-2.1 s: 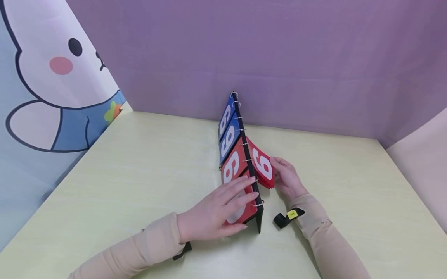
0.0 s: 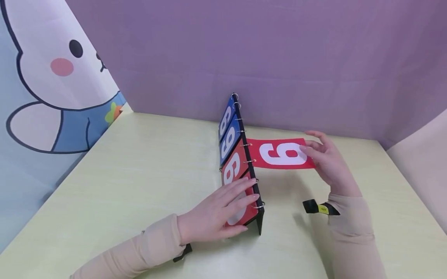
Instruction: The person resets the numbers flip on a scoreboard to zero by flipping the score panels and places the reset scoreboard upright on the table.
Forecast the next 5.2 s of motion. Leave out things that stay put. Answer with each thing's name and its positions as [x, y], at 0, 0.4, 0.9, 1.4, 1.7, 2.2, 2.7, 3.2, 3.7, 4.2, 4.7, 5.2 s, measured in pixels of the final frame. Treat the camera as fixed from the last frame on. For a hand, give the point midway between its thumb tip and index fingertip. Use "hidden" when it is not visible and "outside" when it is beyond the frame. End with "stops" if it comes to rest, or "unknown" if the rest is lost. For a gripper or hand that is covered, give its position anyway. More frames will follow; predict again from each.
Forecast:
red 6/7 number card: [281, 153] [286, 140] [281, 132] [272, 125] [248, 128] [214, 159] [233, 166] stops
right hand: [302, 138] [308, 129] [291, 123] [261, 139] [246, 149] [241, 163] [242, 160] [259, 152] [250, 167] [248, 170] [258, 169] [267, 160]

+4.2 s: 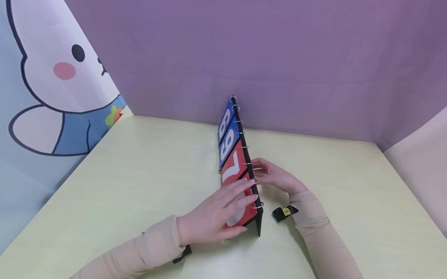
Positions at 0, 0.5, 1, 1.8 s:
red 7/8 number card: hidden [257, 168] [261, 164] [275, 156]
right hand: [247, 172] [257, 170] [266, 162] [285, 145]

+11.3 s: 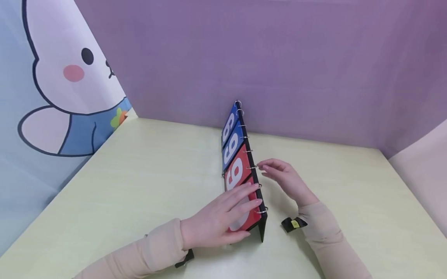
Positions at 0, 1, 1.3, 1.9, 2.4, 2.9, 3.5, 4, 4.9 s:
red 9/0 number card: hidden hidden hidden [268, 167] [281, 160] [284, 155] [288, 145] [285, 139] [230, 140]
right hand: [260, 165] [249, 174] [249, 178] [272, 163] [296, 150] [305, 140] [314, 133] [287, 139] [247, 162]

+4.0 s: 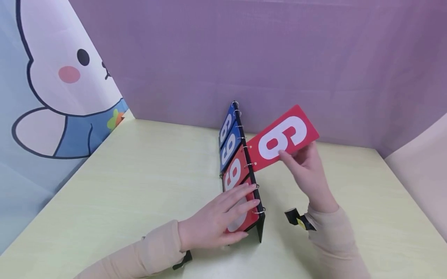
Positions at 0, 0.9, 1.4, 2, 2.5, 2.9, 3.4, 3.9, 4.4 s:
red 9/0 number card: [282, 138] [227, 140] [212, 168] [233, 171] [238, 167] stops
left hand: [252, 220] [252, 218] [251, 220] [252, 218] [253, 217] [252, 218] [252, 218] [256, 208] [257, 196]
right hand: [284, 139] [244, 162] [243, 170] [243, 170] [264, 147] [254, 154] [257, 152] [259, 153] [260, 153]

